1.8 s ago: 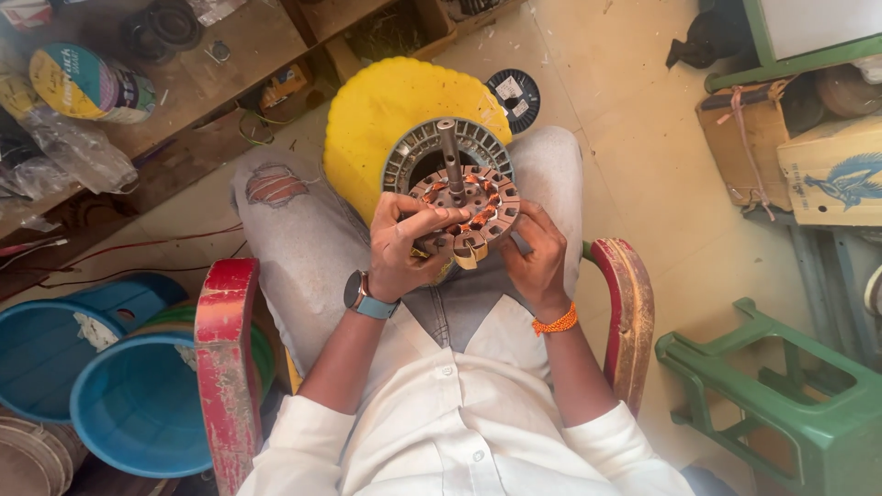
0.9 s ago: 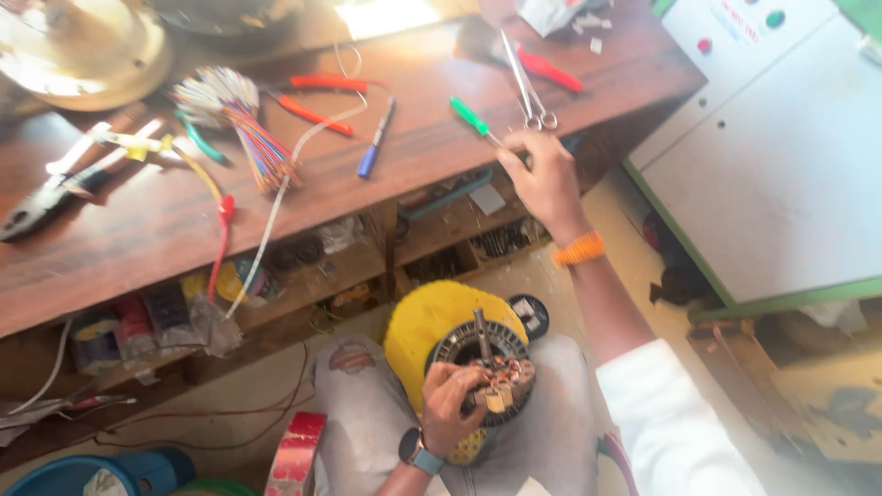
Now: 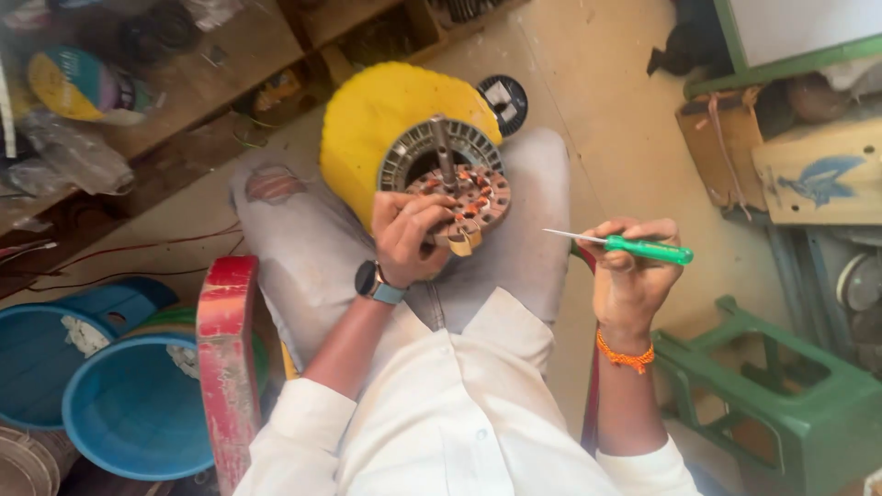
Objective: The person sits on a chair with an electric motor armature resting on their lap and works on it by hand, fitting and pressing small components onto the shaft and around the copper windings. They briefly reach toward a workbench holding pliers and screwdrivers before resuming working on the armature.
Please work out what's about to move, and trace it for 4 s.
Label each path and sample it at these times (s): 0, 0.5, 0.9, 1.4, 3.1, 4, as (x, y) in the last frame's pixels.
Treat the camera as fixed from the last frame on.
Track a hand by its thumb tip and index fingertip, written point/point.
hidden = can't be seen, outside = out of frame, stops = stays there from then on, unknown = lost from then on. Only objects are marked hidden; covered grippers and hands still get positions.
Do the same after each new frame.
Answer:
motor armature with copper windings and steel shaft: (459, 203) (459, 205) (459, 206) (458, 198) (446, 162) (440, 178)
green-handled screwdriver: (623, 244) (525, 257) (513, 262) (479, 226) hidden hidden
left hand: (448, 225)/(443, 210) (455, 224)/(443, 214) (451, 224)/(444, 212) (453, 220)/(446, 204) (444, 186)/(433, 147) (431, 208)/(419, 165)
right hand: (616, 260)/(632, 235) (501, 259)/(518, 241) (486, 264)/(494, 243) (463, 238)/(470, 209) outside (523, 196)/(518, 179)

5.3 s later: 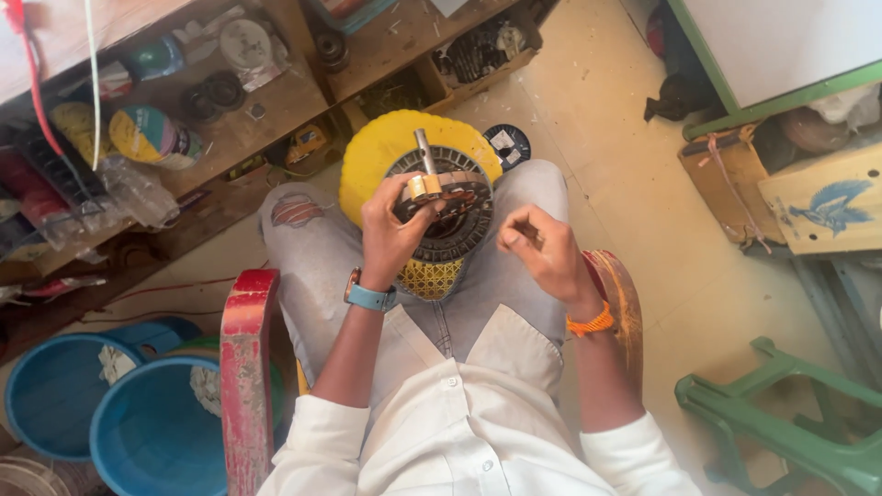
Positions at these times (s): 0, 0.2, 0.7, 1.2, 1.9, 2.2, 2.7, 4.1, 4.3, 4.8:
left hand: (440, 203)/(424, 176) (443, 203)/(426, 176) (448, 200)/(429, 176) (415, 167)/(401, 137) (420, 172)/(406, 126) (423, 174)/(420, 149) (448, 195)/(431, 176) (432, 173)/(436, 145) (427, 176)/(429, 145) (453, 192)/(434, 170)
right hand: (506, 231)/(507, 233) (490, 220)/(493, 220) (438, 143)/(445, 138) (432, 147)/(439, 140) (429, 205)/(432, 202) (475, 220)/(479, 225) (489, 180)/(496, 177) (457, 207)/(463, 211) (483, 222)/(490, 229) (495, 160)/(501, 161)

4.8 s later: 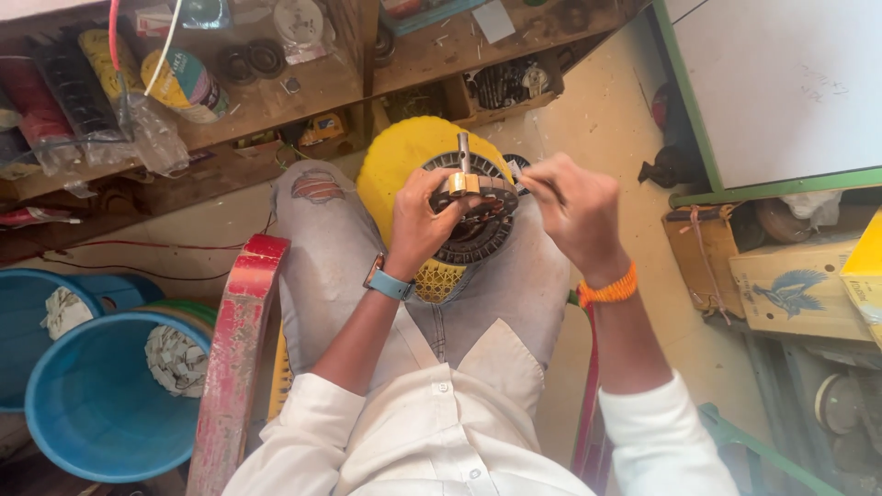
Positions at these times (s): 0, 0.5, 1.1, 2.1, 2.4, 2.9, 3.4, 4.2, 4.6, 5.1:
left hand: (473, 201)/(460, 177) (438, 159)/(439, 140) (456, 174)/(459, 149) (459, 193)/(448, 163) (444, 160)/(435, 137) (453, 174)/(450, 152) (471, 205)/(458, 166) (438, 171)/(434, 157) (449, 165)/(439, 148) (444, 171)/(438, 156)
right hand: (527, 176)/(532, 179) (460, 127)/(469, 121) (469, 214)/(474, 218) (466, 125)/(474, 121) (464, 137)/(473, 133) (469, 221)/(476, 226) (516, 236)/(521, 241) (465, 146)/(475, 139) (453, 175)/(463, 170) (481, 222)/(487, 227)

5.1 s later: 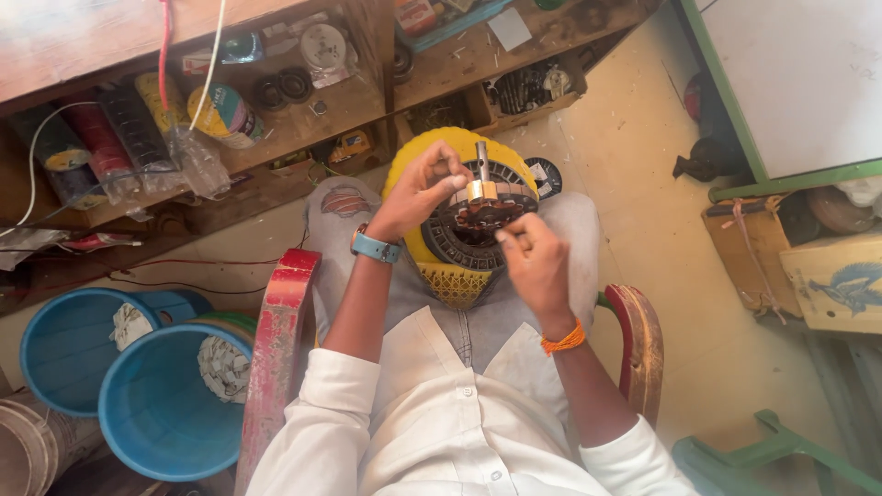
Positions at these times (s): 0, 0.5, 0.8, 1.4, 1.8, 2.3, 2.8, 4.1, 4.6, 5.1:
left hand: (466, 182)/(460, 168) (489, 209)/(475, 181) (491, 212)/(476, 183) (468, 181)/(454, 167) (472, 192)/(460, 176) (490, 210)/(476, 185) (462, 158)/(453, 131) (494, 212)/(483, 177) (496, 208)/(485, 181) (465, 178)/(453, 155)
right hand: (505, 230)/(512, 234) (528, 193)/(539, 197) (492, 154)/(507, 147) (476, 197)/(487, 190) (522, 231)/(528, 239) (517, 190)/(529, 187) (470, 141)/(481, 133) (556, 221)/(564, 225) (492, 150)/(506, 144) (477, 181)/(489, 176)

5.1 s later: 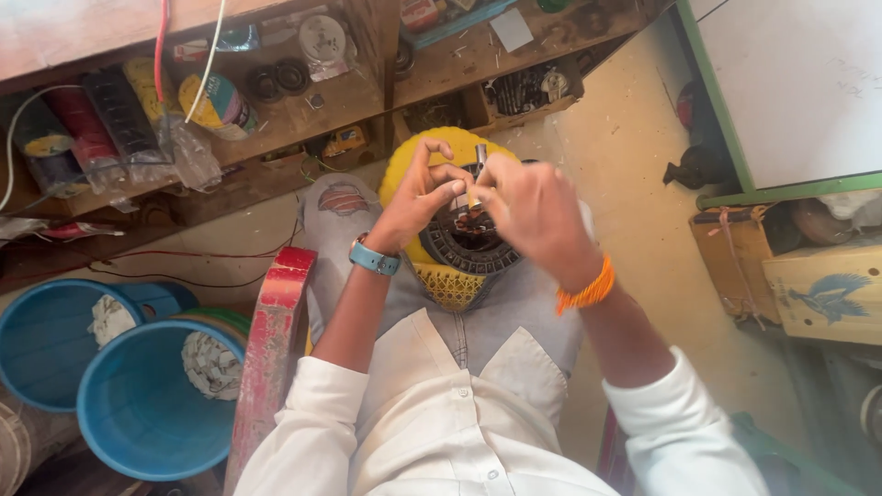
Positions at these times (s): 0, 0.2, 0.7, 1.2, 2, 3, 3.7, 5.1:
left hand: (463, 183)/(452, 159) (466, 186)/(456, 168) (492, 219)/(482, 184) (484, 206)/(473, 179) (472, 190)/(466, 174) (463, 168)/(457, 162) (475, 187)/(466, 177) (473, 185)/(459, 171)
right hand: (477, 188)/(489, 183) (475, 215)/(488, 214) (550, 227)/(556, 232) (490, 151)/(503, 143) (503, 235)/(512, 239) (488, 145)/(500, 140) (521, 237)/(529, 244) (475, 211)/(489, 208)

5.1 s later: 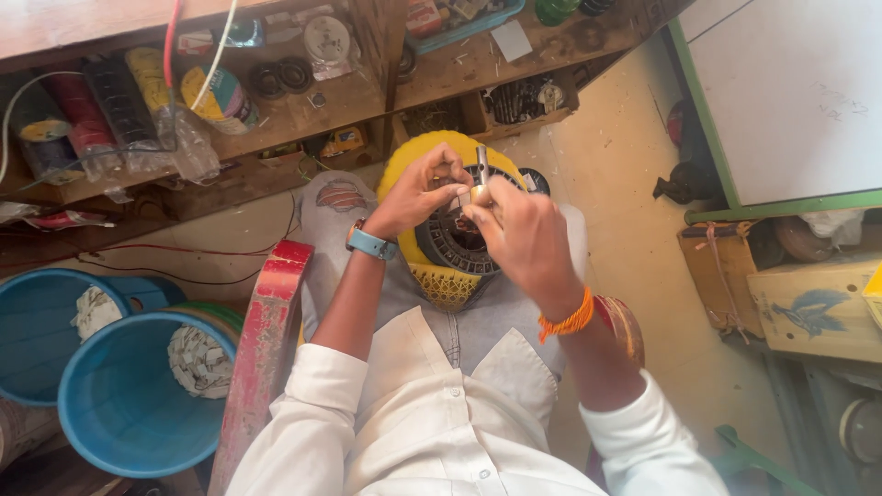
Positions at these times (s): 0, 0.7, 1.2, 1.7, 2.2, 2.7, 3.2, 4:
left hand: (469, 185)/(457, 171) (493, 215)/(482, 188) (457, 174)/(456, 170) (467, 194)/(459, 172) (478, 217)/(474, 183) (489, 215)/(479, 188) (464, 180)/(456, 156) (482, 217)/(475, 186)
right hand: (471, 209)/(485, 207) (546, 200)/(555, 206) (481, 144)/(493, 135) (475, 215)/(488, 215) (533, 250)/(540, 256) (495, 161)/(511, 161) (475, 163)/(493, 158) (546, 247)/(552, 256)

